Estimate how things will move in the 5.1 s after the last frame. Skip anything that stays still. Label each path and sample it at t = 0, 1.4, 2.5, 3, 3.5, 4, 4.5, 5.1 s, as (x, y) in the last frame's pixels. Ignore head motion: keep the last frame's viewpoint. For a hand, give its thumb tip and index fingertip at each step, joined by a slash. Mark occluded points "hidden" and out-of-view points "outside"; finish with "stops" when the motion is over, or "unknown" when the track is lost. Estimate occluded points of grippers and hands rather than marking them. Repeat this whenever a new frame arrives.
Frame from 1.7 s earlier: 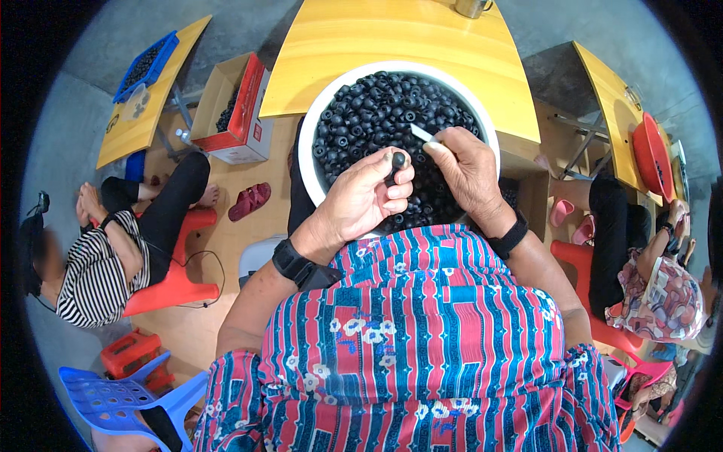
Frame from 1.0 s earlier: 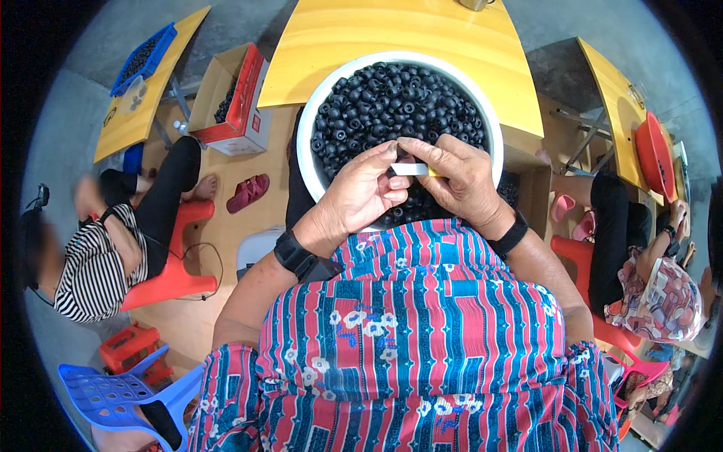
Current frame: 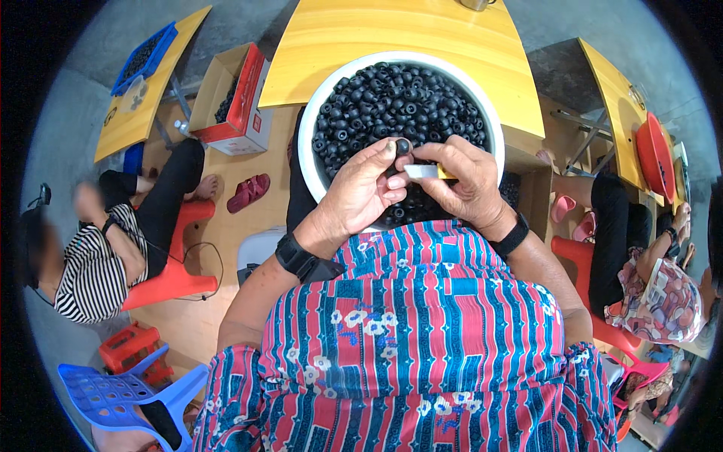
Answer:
small knife with yellow handle: (432, 172) (416, 166) (418, 163) (418, 164) (418, 164) (418, 163) (416, 155) (440, 146)
left hand: (387, 144)/(405, 146) (387, 144)/(401, 151) (386, 145)/(403, 159) (383, 141)/(403, 163) (382, 138)/(403, 166) (383, 139)/(405, 165) (390, 148)/(407, 161) (402, 155)/(414, 153)
right hand: (421, 178)/(415, 152) (413, 177)/(424, 162) (413, 175)/(424, 160) (413, 176)/(425, 162) (412, 175)/(424, 162) (413, 174)/(424, 163) (413, 165)/(425, 158) (416, 163)/(421, 143)

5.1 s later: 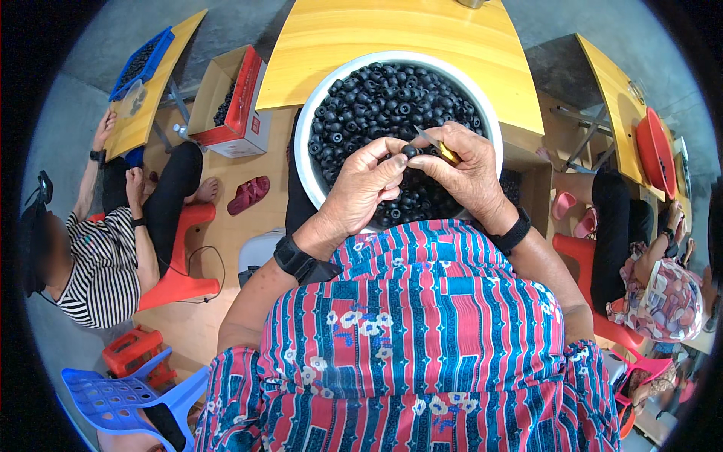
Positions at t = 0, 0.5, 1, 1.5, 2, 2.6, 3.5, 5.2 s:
small knife with yellow handle: (438, 146) (442, 152) (440, 156) (444, 154) (421, 165) (421, 169) (420, 167) (432, 157)
left hand: (400, 156)/(412, 153) (403, 162)/(409, 157) (403, 166)/(410, 161) (401, 163)/(412, 156) (397, 165)/(403, 147) (397, 168)/(399, 149) (400, 171)/(400, 152) (404, 169)/(405, 156)
right hand: (414, 164)/(419, 143) (414, 168)/(416, 148) (414, 168)/(414, 150) (425, 165)/(425, 146) (417, 175)/(425, 161) (417, 176)/(425, 164) (418, 175)/(425, 164) (416, 166)/(410, 143)

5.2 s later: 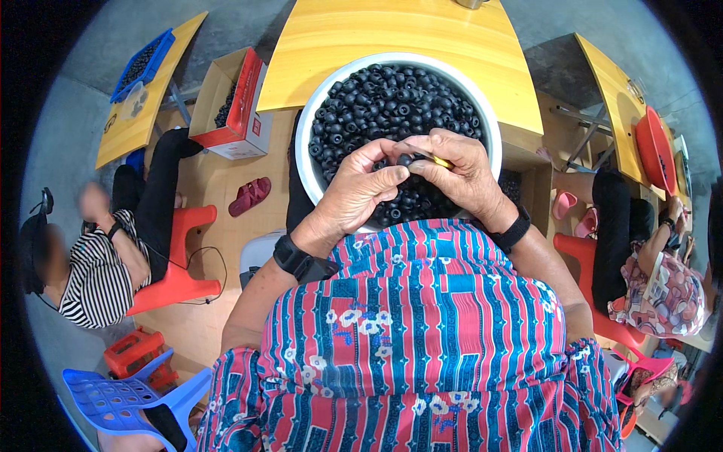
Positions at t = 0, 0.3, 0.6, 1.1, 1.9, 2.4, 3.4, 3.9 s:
small knife with yellow handle: (430, 157) (430, 159) (427, 164) (430, 160) (414, 162) (418, 149) (425, 124) (419, 168)
black olive-shaped bead: (404, 162) (406, 164) (406, 170) (409, 163) (391, 151) stops
left hand: (403, 169)/(404, 156) (403, 172)/(407, 155) (403, 180)/(407, 154) (397, 160)/(418, 154) (379, 148)/(394, 159) (376, 144)/(397, 154) (381, 146)/(394, 159) (383, 154)/(403, 148)
right hand: (414, 166)/(408, 143) (409, 173)/(401, 151) (407, 184)/(395, 151) (409, 175)/(402, 149) (408, 172)/(422, 162) unknown

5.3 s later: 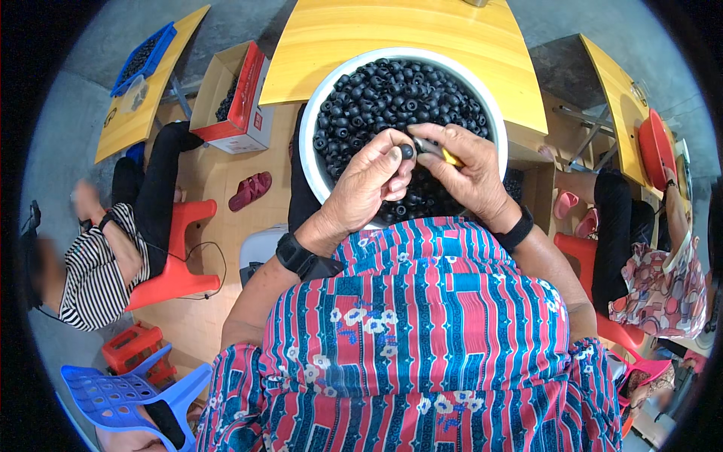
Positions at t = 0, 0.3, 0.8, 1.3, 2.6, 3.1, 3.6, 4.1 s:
small knife with yellow handle: (441, 153) (448, 145) (448, 144) (442, 148) (461, 141) (453, 139) (455, 141) (450, 151)
black olive-shaped bead: hidden hidden hidden hidden hidden hidden (390, 157) (424, 151)
left hand: (394, 142)/(410, 151) (400, 150)/(413, 156) (402, 151)/(413, 157) (400, 148)/(413, 153) (392, 179)/(397, 162) (397, 178)/(394, 166) (409, 168)/(409, 155) (413, 151)/(419, 146)
right hand: (423, 158)/(416, 131) (428, 152)/(425, 129) (428, 152)/(427, 135) (426, 156)/(427, 148) (441, 136)/(437, 134) (434, 139)/(436, 137) (437, 143)/(437, 140) (425, 166)/(424, 138)

